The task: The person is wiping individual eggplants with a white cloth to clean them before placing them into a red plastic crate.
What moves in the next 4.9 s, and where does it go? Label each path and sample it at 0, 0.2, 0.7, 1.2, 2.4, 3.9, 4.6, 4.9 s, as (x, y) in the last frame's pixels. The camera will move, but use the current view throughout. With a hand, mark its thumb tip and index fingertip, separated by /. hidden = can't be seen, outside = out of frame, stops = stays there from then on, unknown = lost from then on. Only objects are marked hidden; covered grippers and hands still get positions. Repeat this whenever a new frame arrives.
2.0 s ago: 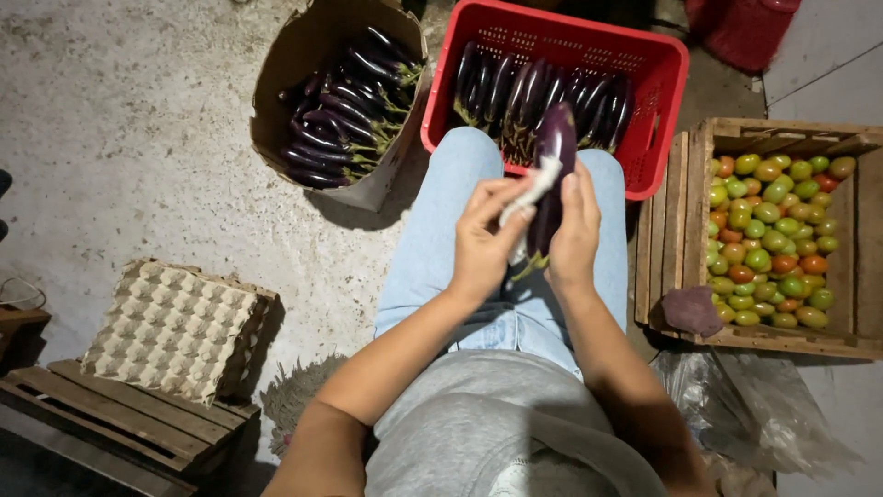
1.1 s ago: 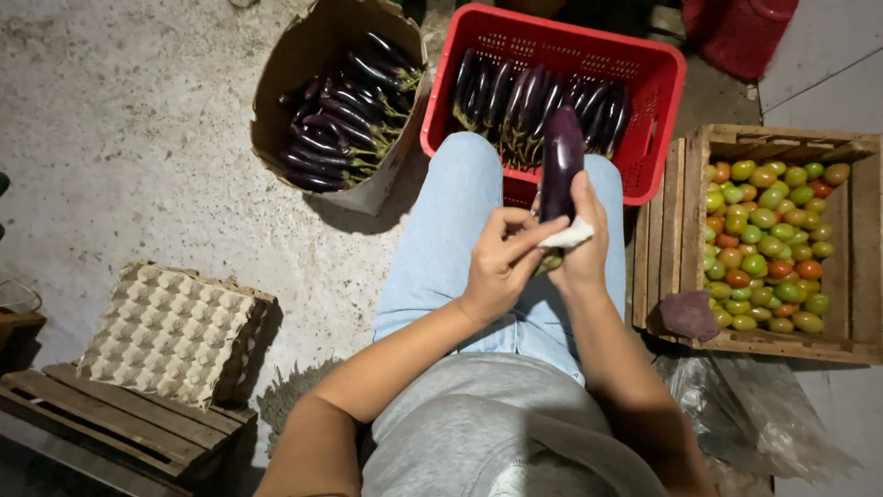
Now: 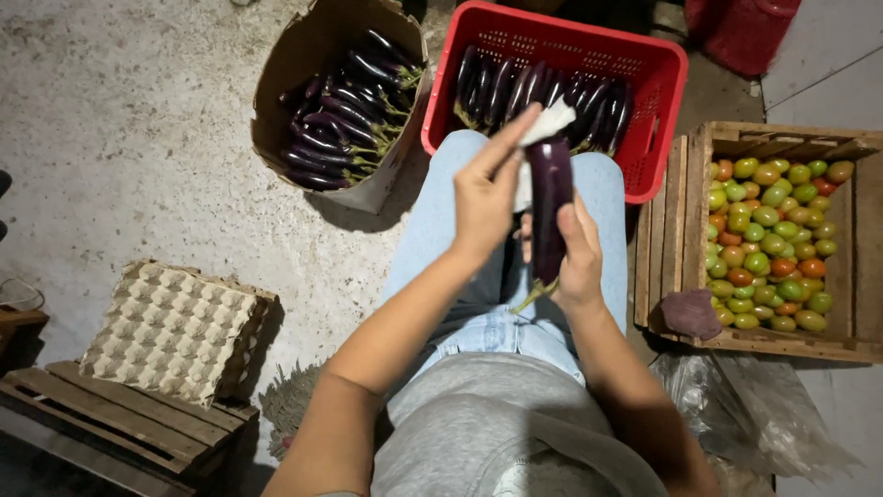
white cloth: (546, 124) (554, 145) (584, 202) (585, 248) (498, 152) (452, 67) (408, 80) (379, 92)
thick purple eggplant: (550, 204) (564, 196) (587, 160) (581, 159) (521, 161) (479, 83) stops
left hand: (522, 155)/(533, 114) (525, 176)/(545, 137) (540, 221)/(580, 194) (547, 255)/(587, 238) (494, 179)/(493, 129) (438, 71)/(433, 62) (406, 75)/(394, 63) (333, 158)/(320, 164)
right hand: (564, 207)/(540, 188) (586, 180)/(549, 179) (619, 159)/(563, 133) (616, 149)/(563, 143) (526, 149)/(526, 129) (477, 90)/(493, 76) (411, 79)/(405, 67) (379, 94)/(375, 83)

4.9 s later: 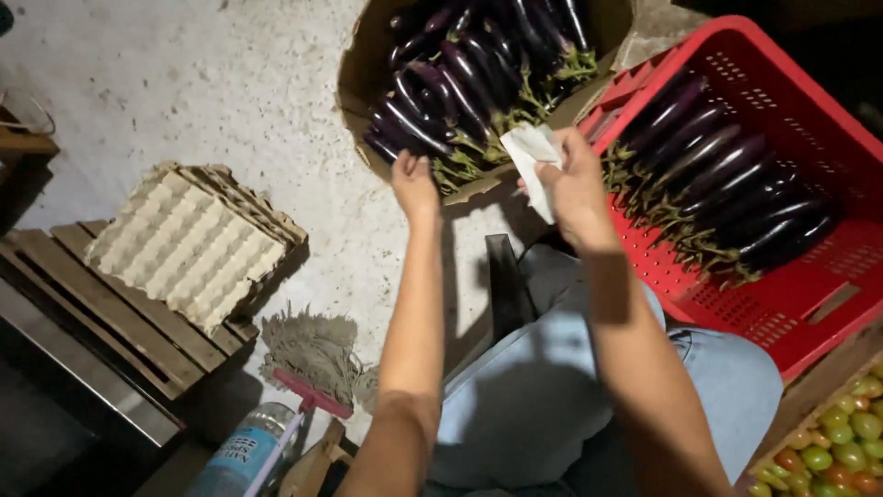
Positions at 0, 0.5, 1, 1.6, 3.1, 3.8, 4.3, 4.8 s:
white cloth: (533, 163) (514, 159) (515, 141) (643, 269) (759, 386) (640, 441) (714, 354) (601, 481)
slender curved purple eggplant: (414, 127) (414, 127) (440, 116) (546, 211) outside (689, 450) (679, 487) (676, 427)
left hand: (423, 157)/(404, 151) (415, 105)/(388, 95) (423, 101)/(396, 84) (525, 171)/(544, 161) (679, 409)/(673, 417) (658, 389)/(681, 364) (679, 413)/(681, 370) (641, 363)/(646, 375)
right hand: (532, 167)/(532, 147) (520, 159)/(517, 151) (522, 139)/(521, 138) (644, 255)/(650, 245) (754, 397)/(766, 391) (654, 448)/(652, 428) (712, 358)/(718, 350) (597, 476)/(609, 461)

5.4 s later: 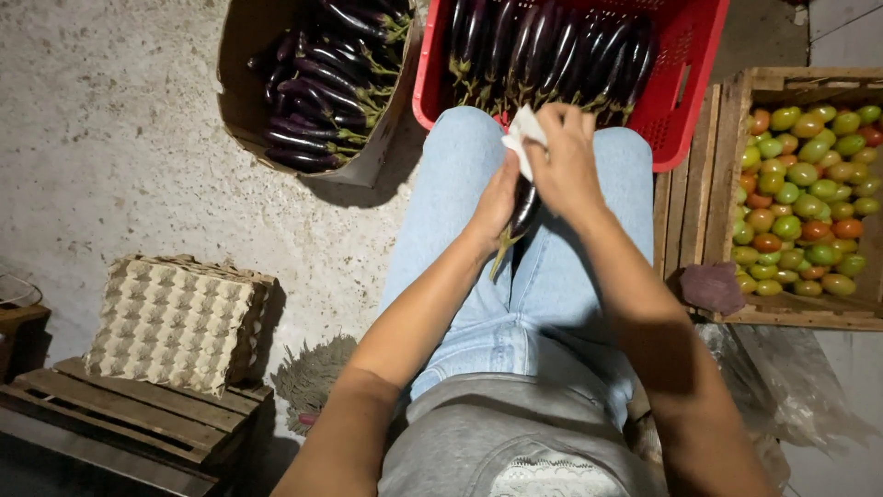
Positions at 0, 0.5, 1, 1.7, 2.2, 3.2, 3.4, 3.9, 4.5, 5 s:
white cloth: (523, 137) (585, 108) (503, 190) (583, 93) (504, 205) (542, 133) (549, 119) (541, 132) (549, 133) (521, 160)
slender curved purple eggplant: (527, 191) (531, 177) (524, 168) (528, 174) (529, 160) (534, 198) (540, 197) (527, 189) (522, 164) (548, 125)
left hand: (520, 151)/(536, 145) (531, 158)/(549, 135) (512, 164)/(529, 161) (513, 149)/(544, 140) (513, 150)/(529, 166) (541, 169)/(530, 131) (551, 180)/(536, 139) (524, 148)/(545, 179) (505, 142)/(530, 139) (525, 147)/(531, 115)
right hand: (524, 140)/(531, 133) (596, 89)/(586, 88) (512, 178)/(508, 178) (598, 74)/(591, 84) (496, 191)/(503, 185) (544, 135)/(546, 105) (551, 121)/(562, 123) (547, 127)/(544, 115) (550, 122)/(548, 108) (528, 153)/(543, 130)

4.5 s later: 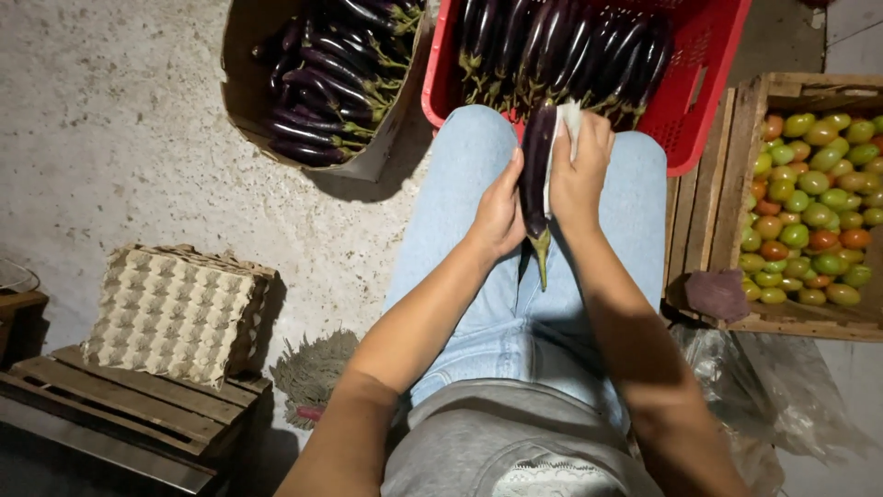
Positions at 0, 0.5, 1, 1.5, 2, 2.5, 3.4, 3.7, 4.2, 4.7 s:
white cloth: (564, 138) (536, 166) (540, 35) outside outside outside (432, 70) (416, 114) (393, 106) (377, 104)
slender curved purple eggplant: (535, 168) (565, 131) (588, 30) (536, 32) outside hidden hidden hidden hidden hidden
left hand: (519, 146)/(545, 143) (540, 152)/(547, 119) (523, 49)/(515, 24) outside outside outside (436, 95)/(432, 70) (359, 132)/(344, 123) (309, 139)/(290, 148) (305, 127)/(270, 135)
right hand: (566, 127)/(564, 112) (543, 159)/(559, 136) (579, 39)/(572, 48) (525, 43)/(542, 42) (522, 14)/outside outside (441, 79)/(437, 79) (419, 104)/(415, 101) (384, 113)/(389, 97) (372, 97)/(376, 93)

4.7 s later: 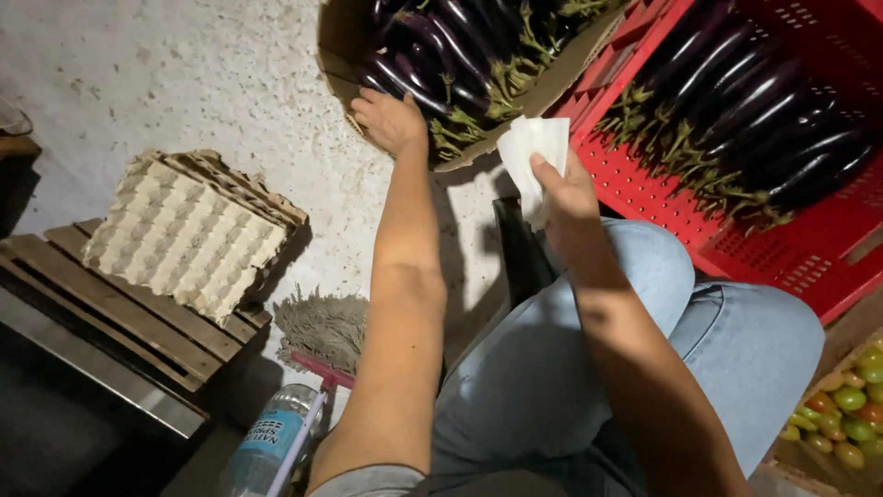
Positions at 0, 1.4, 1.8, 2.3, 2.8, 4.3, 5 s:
white cloth: (533, 159) (663, 460) (692, 417) (816, 361) (691, 471) (681, 437) (802, 345)
slender dark purple eggplant: (389, 105) (705, 368) (703, 351) (708, 395) (694, 336) (665, 299) (695, 380)
left hand: (406, 95)/(363, 91) (702, 371)/(722, 338) (704, 355)/(722, 335) (743, 412)/(753, 359) (701, 332)/(709, 320) (650, 298)/(663, 288) (726, 384)/(744, 353)
right hand: (536, 156)/(534, 135) (652, 445)/(670, 445) (693, 408)/(707, 403) (819, 358)/(822, 356) (687, 477)/(681, 447) (711, 434)/(704, 403) (829, 335)/(814, 343)

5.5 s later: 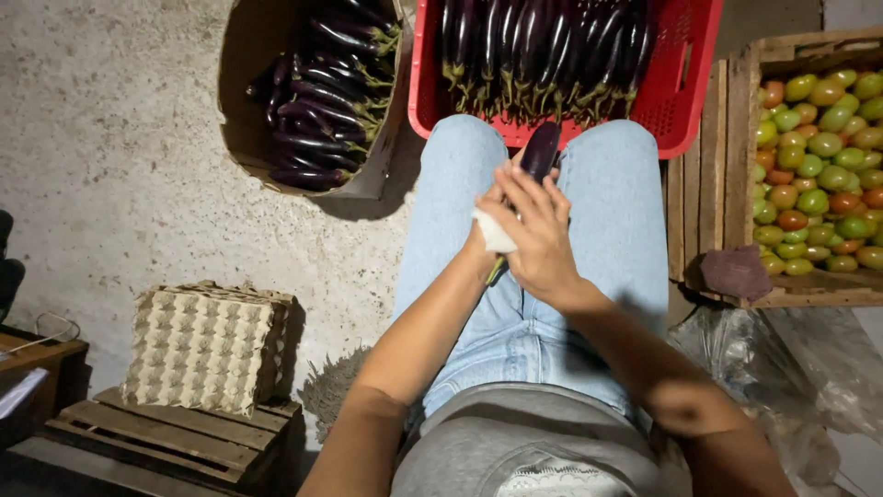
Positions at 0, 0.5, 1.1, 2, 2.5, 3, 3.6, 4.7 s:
white cloth: (494, 231) (539, 150) (542, 188) (541, 132) (542, 197) (517, 166) (551, 132) (518, 163)
slender dark purple eggplant: (530, 179) (530, 203) (527, 179) (526, 193) (526, 180) (518, 199) (526, 183) (548, 160)
left hand: (521, 161)/(539, 144) (526, 169)/(531, 152) (512, 156)/(537, 146) (527, 163)/(546, 162) (515, 157)/(532, 145) (511, 167)/(528, 169) (519, 163)/(538, 158) (526, 171)/(497, 118)
right hand: (494, 223)/(479, 198) (549, 133)/(543, 125) (543, 175)/(537, 157) (552, 113)/(540, 111) (537, 182)/(529, 164) (533, 143)/(510, 131) (556, 113)/(532, 112) (544, 171)/(548, 146)

